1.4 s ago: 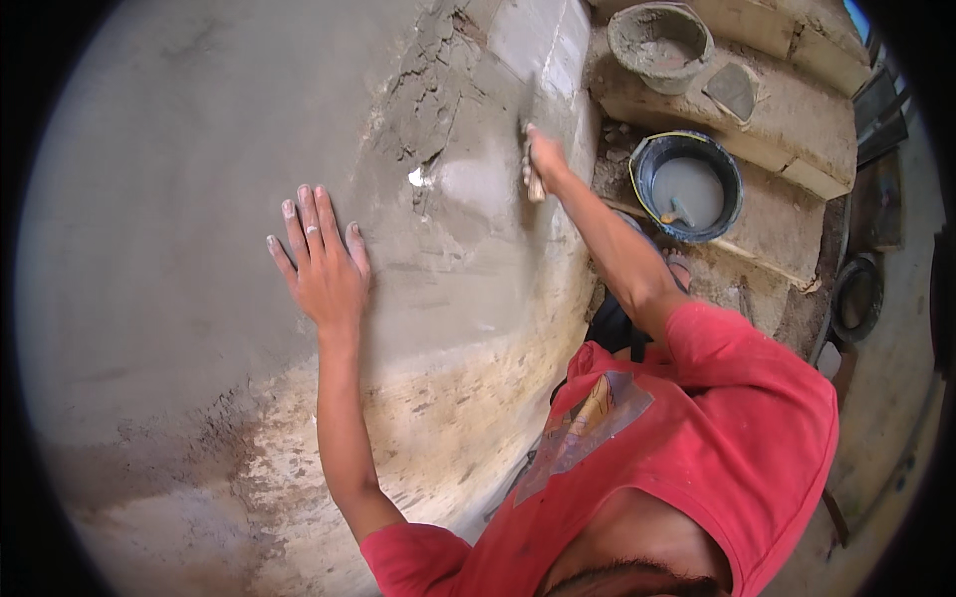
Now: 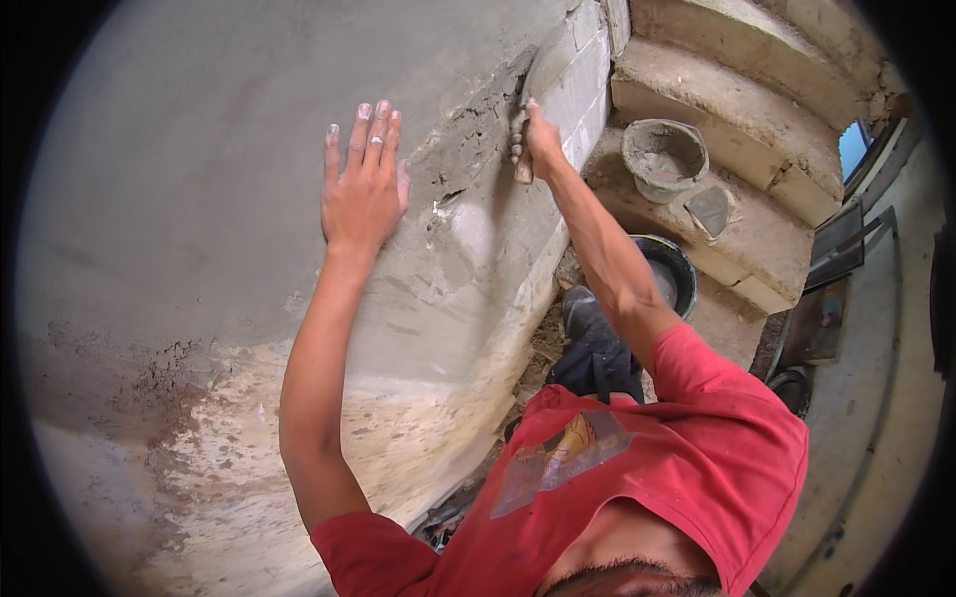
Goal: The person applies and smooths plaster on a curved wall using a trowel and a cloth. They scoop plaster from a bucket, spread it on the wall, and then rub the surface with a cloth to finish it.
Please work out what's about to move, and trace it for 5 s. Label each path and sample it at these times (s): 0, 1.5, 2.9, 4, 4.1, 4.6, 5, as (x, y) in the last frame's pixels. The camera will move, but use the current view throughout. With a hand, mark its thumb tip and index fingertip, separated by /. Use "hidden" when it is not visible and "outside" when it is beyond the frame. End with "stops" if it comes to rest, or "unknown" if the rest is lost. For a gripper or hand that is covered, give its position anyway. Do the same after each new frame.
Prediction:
steel trowel with wooden handle: (536, 90) (546, 306) (766, 216) (762, 209) stops
left hand: (399, 169)/(396, 117) (262, 268)/(210, 235) (531, 363)/(523, 368) (570, 427)/(551, 429) (549, 479)/(538, 473) (559, 462)/(551, 451) (582, 416)/(574, 421)
right hand: (526, 104)/(518, 132) (550, 320)/(559, 337) (746, 245)/(752, 257) (703, 219)/(685, 221) (703, 227)/(685, 228) (679, 256)/(682, 257) (683, 229)/(686, 223)

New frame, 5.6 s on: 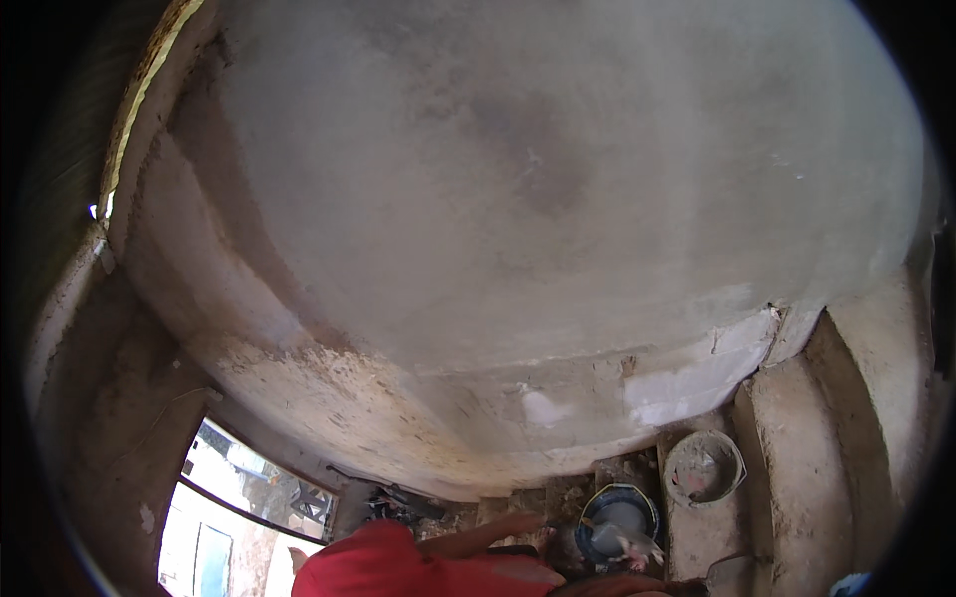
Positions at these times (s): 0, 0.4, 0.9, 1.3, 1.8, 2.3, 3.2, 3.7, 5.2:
folded plaster-stained beige cloth: (612, 540) (583, 503) (605, 468) (656, 344) (562, 268) (545, 218) (602, 16) (691, 23) outside
left hand: (545, 518)/(544, 518) (564, 495)/(574, 495) (558, 456)/(558, 439) (433, 216)/(402, 173) (419, 171)/(388, 126) (400, 175)/(374, 135) (398, 171)/(376, 130) unknown
right hand: (629, 553)/(626, 546) (572, 540)/(569, 530) (606, 469)/(600, 461) (621, 359)/(630, 350) (533, 280)/(534, 242) (525, 231)/(521, 193) (569, 44)/outside outside outside

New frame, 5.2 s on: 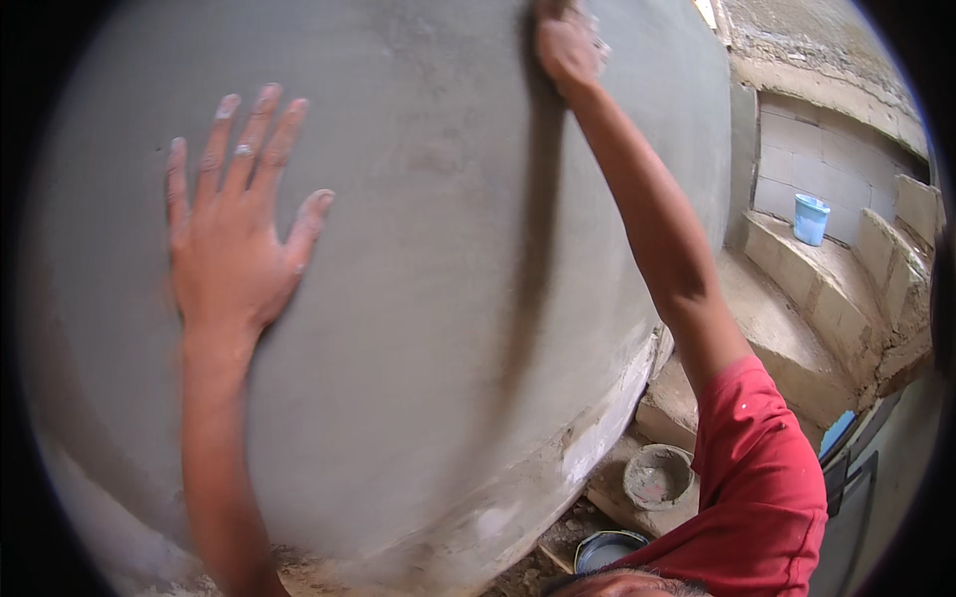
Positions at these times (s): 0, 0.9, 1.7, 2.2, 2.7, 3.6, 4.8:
folded plaster-stained beige cloth: (577, 30) (556, 11) outside (396, 21) (383, 131) (443, 247) (413, 432)
left hand: (296, 195)/(298, 103) (310, 199)/(309, 106) (305, 155)/(301, 69) (286, 164)/(265, 77) (242, 235)/(211, 150) (252, 275)/(214, 192) (236, 399)/(185, 339)
right hand: outside outside outside (355, 46)/outside (354, 151)/(330, 91) (401, 258)/(388, 197) (398, 455)/(375, 432)

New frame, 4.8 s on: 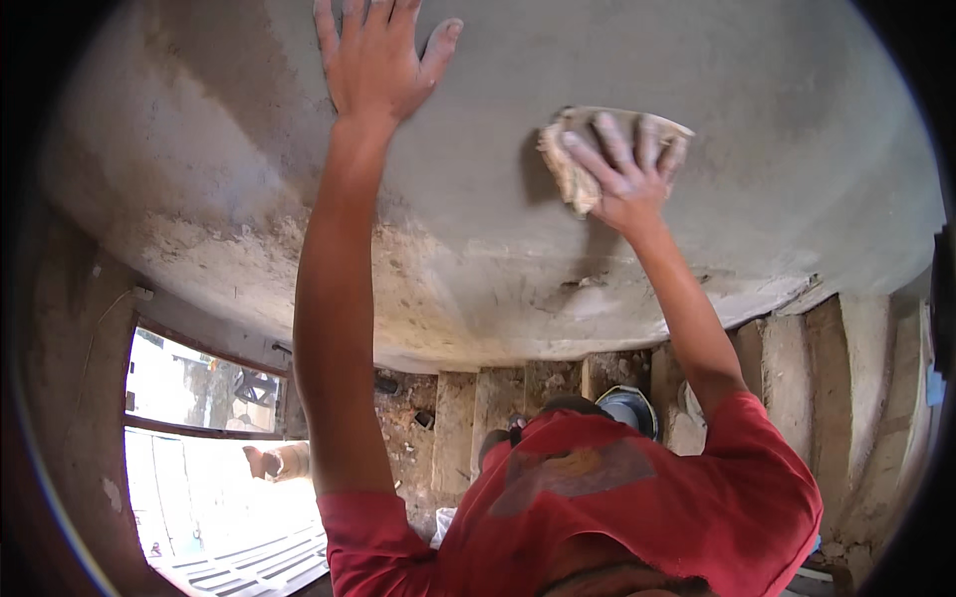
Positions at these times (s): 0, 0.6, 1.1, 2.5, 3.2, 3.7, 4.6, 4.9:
folded plaster-stained beige cloth: (609, 154) (714, 131) (704, 160) (729, 228) (705, 221) (746, 236) (793, 232) (769, 258)
left hand: (451, 27)/outside (429, 30)/outside (579, 114)/(583, 51) (608, 130)/(630, 77) (626, 125)/(653, 76) (646, 135)/(683, 89) (680, 159)/(729, 122) (673, 159)/(729, 129)
right hand: (578, 166)/(575, 130) (656, 115)/(694, 87) (667, 151)/(694, 127) (707, 208)/(737, 200) (677, 210)/(712, 195) (726, 219)/(754, 215) (754, 210)/(793, 230) (746, 231)/(770, 248)

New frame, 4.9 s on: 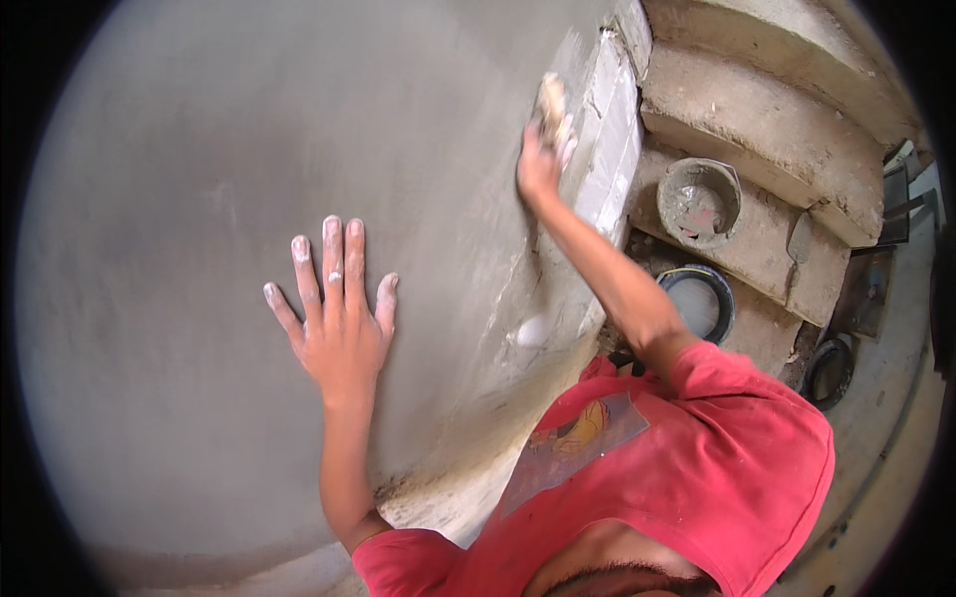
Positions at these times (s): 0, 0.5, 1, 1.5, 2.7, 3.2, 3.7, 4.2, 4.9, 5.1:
folded plaster-stained beige cloth: (554, 116) (541, 124) (455, 182) (486, 97) (449, 108) (372, 73) (308, 193) (421, 265) (393, 298) (434, 306)
left hand: (383, 277)/(352, 225) (387, 283)/(361, 227) (386, 293)/(365, 238) (385, 292)/(361, 239) (379, 276)/(351, 232) (351, 316)/(311, 284) (342, 344)/(284, 342) (359, 399)/(340, 438) (422, 371)/(402, 403) (433, 366)/(409, 394)
right hand: (515, 141)/(545, 109) (514, 142)/(531, 119) (434, 214)/(428, 163) (450, 119)/(463, 68) (422, 142)/(409, 94) (338, 129)/(314, 83) (304, 250)/(259, 213) (417, 293)/(388, 277) (394, 326)/(364, 315) (437, 328)/(409, 324)

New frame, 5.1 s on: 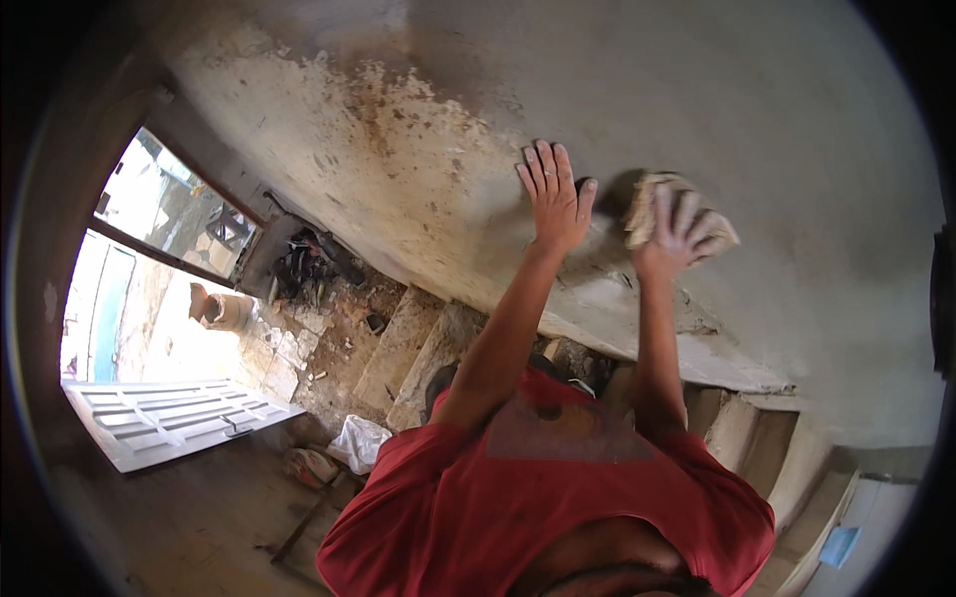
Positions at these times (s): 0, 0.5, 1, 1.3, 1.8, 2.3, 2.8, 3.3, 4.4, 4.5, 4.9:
folded plaster-stained beige cloth: (675, 215) (682, 155) (657, 110) (632, 127) (612, 82) (553, 126) (567, 154) (648, 105) (788, 12) hidden hidden
left hand: (590, 185)/(551, 146) (581, 201)/(539, 164) (589, 205)/(547, 164) (588, 210)/(550, 164) (596, 212)/(558, 165) (584, 226)/(552, 181) (573, 232)/(546, 181) (565, 230)/(542, 178) (648, 104)/(615, 45) (657, 106)/(629, 48) (705, 57)/outside
right hand: (643, 205)/(658, 180) (626, 151)/(645, 112) (603, 110)/(598, 70) (598, 129)/(582, 85) (579, 103)/(545, 54) (552, 148)/(506, 111) (560, 176)/(527, 137) (625, 119)/(600, 62) (769, 27)/outside unknown

